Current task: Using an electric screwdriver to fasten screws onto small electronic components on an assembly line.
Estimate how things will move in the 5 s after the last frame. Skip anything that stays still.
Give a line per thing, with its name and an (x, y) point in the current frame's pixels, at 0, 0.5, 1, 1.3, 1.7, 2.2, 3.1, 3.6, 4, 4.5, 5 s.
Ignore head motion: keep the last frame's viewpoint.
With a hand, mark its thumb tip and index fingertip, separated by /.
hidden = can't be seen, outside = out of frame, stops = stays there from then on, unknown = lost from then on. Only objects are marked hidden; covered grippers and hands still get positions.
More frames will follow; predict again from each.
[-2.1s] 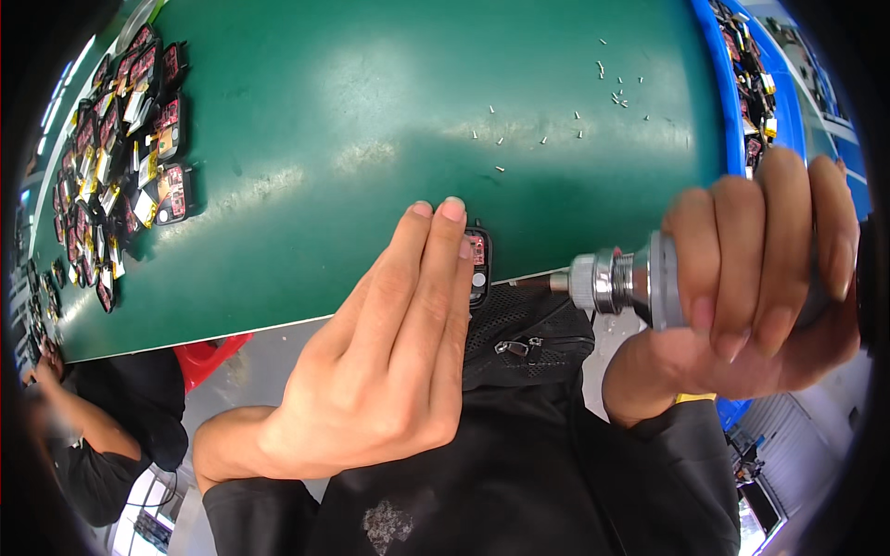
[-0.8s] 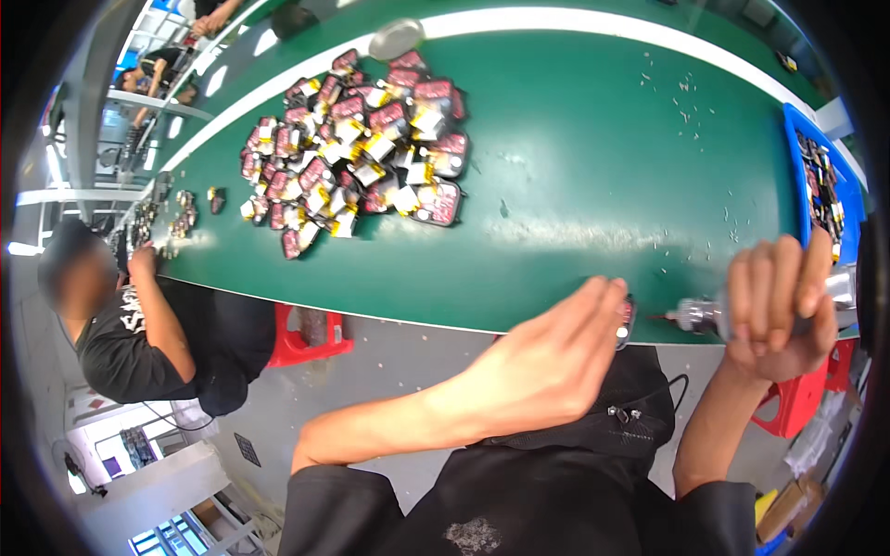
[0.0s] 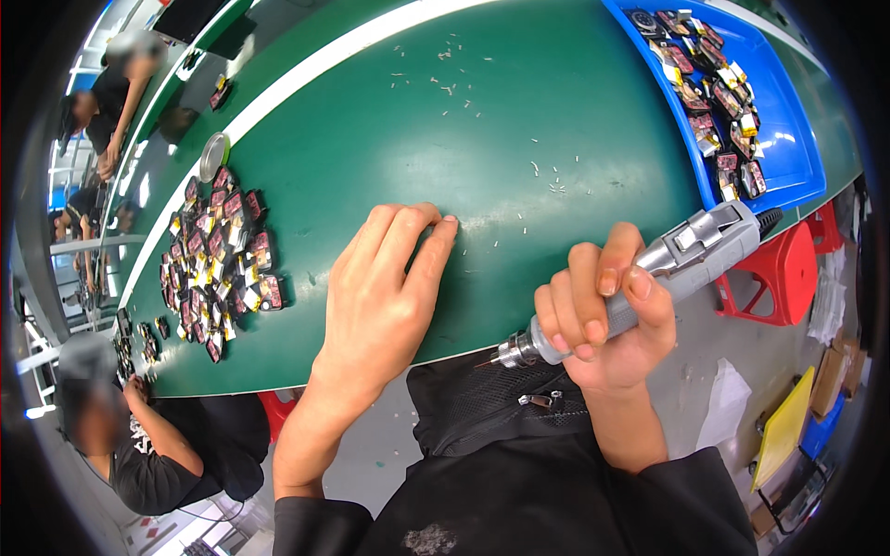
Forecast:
grey electric screwdriver: (640, 285) (641, 285) (633, 294) (631, 296) (622, 354) (607, 357) (614, 286) (605, 294) (595, 293) (530, 379) (519, 370)
small black electronic module: (220, 92) (220, 92) (220, 92) (220, 92) (220, 92) (220, 92) (220, 92) (174, 137) (402, 301) (444, 319) (462, 323)
tiny silver screw: hidden hidden hidden (386, 274) (442, 377) (446, 378) (449, 352) (438, 363) (430, 373) hidden hidden
left hand: (435, 251)/(444, 224) (432, 234)/(444, 219) (425, 231)/(436, 216) (373, 280)/(371, 266) (435, 370)/(449, 365) (442, 372)/(452, 374) (176, 161)/(170, 154) (192, 148)/(184, 144) (377, 329)/(384, 275) (414, 336)/(413, 305) (425, 361)/(418, 319)
right hand: (644, 268)/(615, 288) (631, 270)/(612, 287) (641, 267)/(613, 288) (640, 263)/(616, 285) (737, 294)/(689, 323) (727, 304)/(675, 333) (651, 248)/(624, 265) (618, 275)/(598, 291) (605, 277)/(586, 292) (508, 384)/(500, 392) (491, 381)/(484, 382)

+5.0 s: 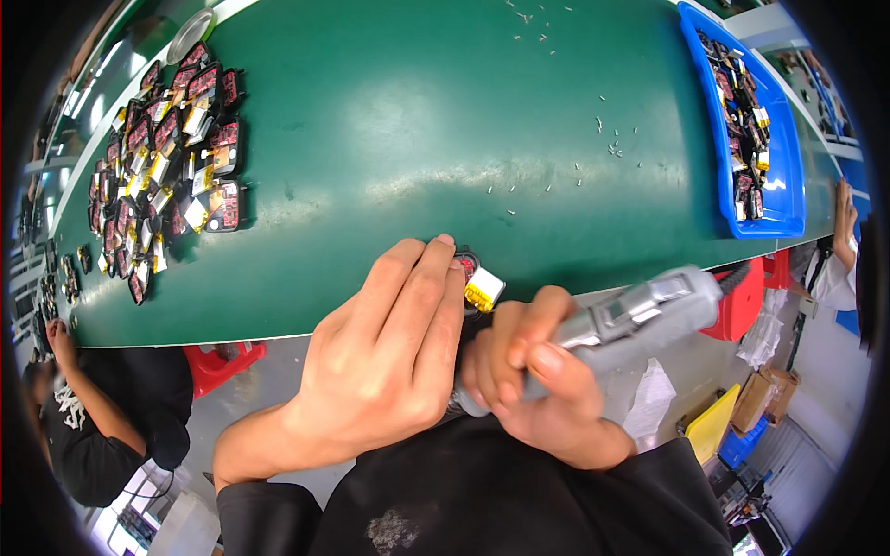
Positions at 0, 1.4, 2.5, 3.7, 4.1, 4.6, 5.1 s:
grey electric screwdriver: (587, 338) (601, 229) (681, 258) (737, 288) (730, 312) (744, 321) (734, 251)
small black electronic module: (467, 277) (480, 289) hidden hidden hidden hidden hidden
tiny silver screw: hidden hidden hidden (481, 255) (508, 327) (533, 312) hidden
left hand: (429, 318)/(440, 262) (432, 322)/(448, 273) (268, 83)/(272, 25) (455, 254)/(465, 243) (504, 320)/(519, 318) (524, 306)/(520, 313) (342, 137)/(331, 74)
right hand: (552, 349)/(535, 350) (726, 135)/(636, 228) (690, 236)/(670, 249) (774, 260)/(756, 269) (815, 280)/(802, 285) (819, 301)/(803, 306) (777, 222)/(758, 229)

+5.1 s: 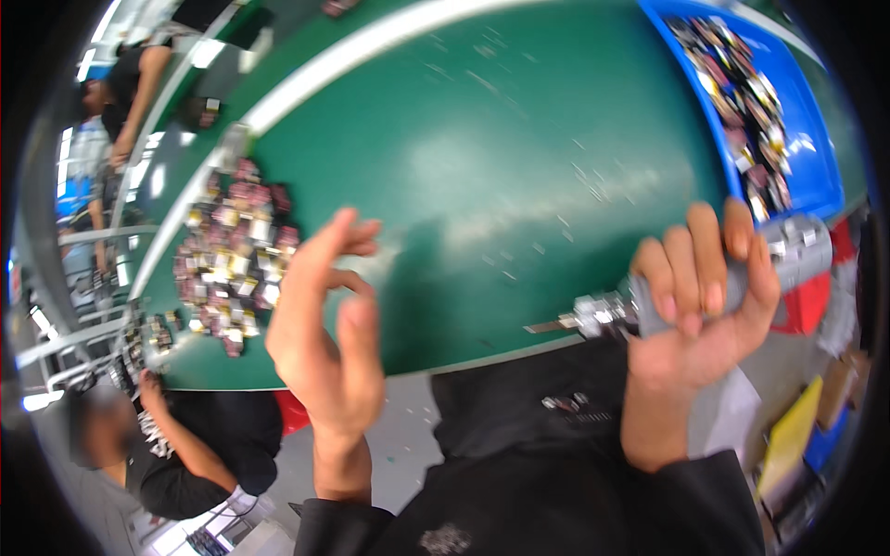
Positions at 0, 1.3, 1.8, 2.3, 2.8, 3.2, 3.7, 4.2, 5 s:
grey electric screwdriver: (709, 282) (624, 372) (573, 375) (619, 366) (585, 300) (564, 298) (493, 323) (682, 298) (676, 285)
small black electronic module: (207, 111) (460, 335) (474, 338) (477, 341) (479, 336) (482, 337) (474, 344) (204, 310) hidden
left hand: (357, 268)/(344, 215) (440, 346)/(455, 305) (457, 349)/(460, 316) (468, 365)/(474, 329) (467, 358)/(474, 329) (470, 356)/(475, 328) (468, 371)/(471, 330) (223, 308)/(200, 279) (422, 86)/(432, 68)
right hand: (757, 237)/(735, 251) (631, 359)/(609, 370) (538, 368)/(528, 377) (664, 351)/(632, 369) (686, 202)/(601, 261) (639, 197)/(569, 267) (499, 299)/(510, 327) (699, 277)/(682, 288) (652, 290)/(635, 304)

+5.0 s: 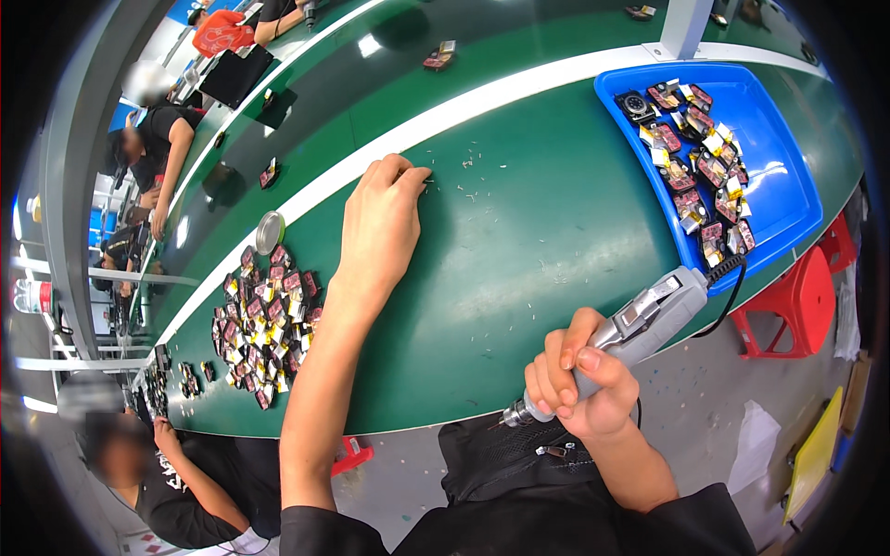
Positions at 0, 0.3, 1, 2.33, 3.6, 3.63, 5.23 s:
grey electric screwdriver: (612, 345) (617, 349) (599, 398) (617, 337) (576, 399) (572, 402) (562, 367)
small black electronic module: (270, 172) (270, 172) (270, 172) (270, 172) (463, 377) (464, 378) (500, 397)
tiny silver screw: hidden hidden (469, 433) (484, 391) (461, 453) (459, 455) (477, 382)
left hand: (415, 190)/(422, 173) (411, 190)/(408, 186) (455, 427)/(461, 423) (227, 228)/(225, 219) (442, 401)/(452, 367) (442, 399)/(451, 367) (471, 414)/(472, 384)
right hand: (588, 351)/(576, 363) (588, 355)/(576, 368) (686, 349)/(649, 370) (638, 305)/(621, 322) (584, 383)/(569, 394) (580, 386)/(564, 398) (618, 350)/(579, 357)

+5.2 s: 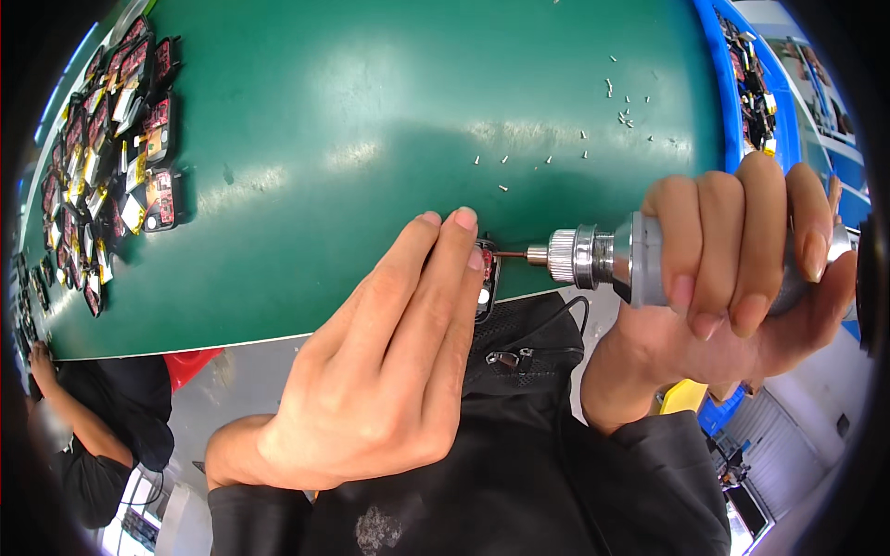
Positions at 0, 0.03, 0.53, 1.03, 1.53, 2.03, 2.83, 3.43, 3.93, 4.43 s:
grey electric screwdriver: (709, 261) (707, 259) (689, 258) (695, 264) (701, 289) (694, 299) (685, 297) (679, 291) (706, 271) (700, 258)
tiny silver screw: (494, 253) (494, 251) (488, 249) (486, 256) (484, 296) hidden hidden hidden (496, 272) hidden
left hand: (433, 309)/(456, 253) (432, 308)/(456, 253) (415, 320)/(459, 249) (416, 321)/(457, 252) (441, 316)/(458, 257) (431, 305)/(461, 254) (441, 297)/(464, 252) (448, 306)/(466, 250) (443, 322)/(467, 255) (448, 321)/(468, 254)
right hand: (847, 280)/(808, 268) (845, 279)/(806, 266) (833, 277)/(793, 267) (828, 296)/(799, 270) (827, 291)/(803, 282) (822, 283)/(792, 286) (824, 281)/(789, 281) (816, 260)/(784, 261) (841, 256)/(810, 255) (851, 238)/(802, 251)

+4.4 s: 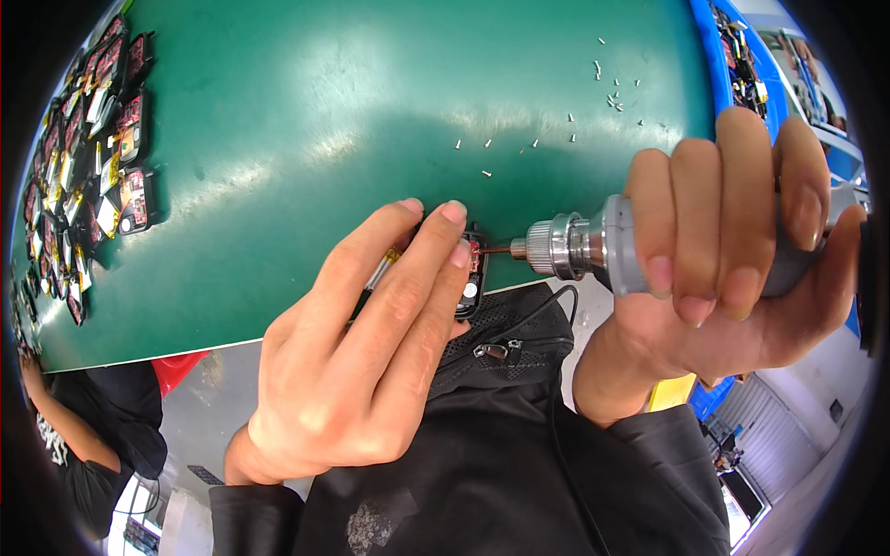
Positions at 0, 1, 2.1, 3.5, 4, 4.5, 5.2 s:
grey electric screwdriver: (702, 243) (754, 257) (718, 229) (745, 338) (734, 256) (673, 229) (699, 230)
small black electronic module: (466, 274) (42, 227) hidden hidden hidden hidden hidden
tiny silver screw: hidden hidden hidden (470, 343) (455, 317) (442, 293) (458, 304)
right hand: (857, 226)/(811, 237) (787, 249)/(762, 235) (711, 221)/(689, 231) (826, 321)/(817, 328) (799, 228)/(786, 224) (694, 201)/(665, 217) (720, 210)/(687, 217)

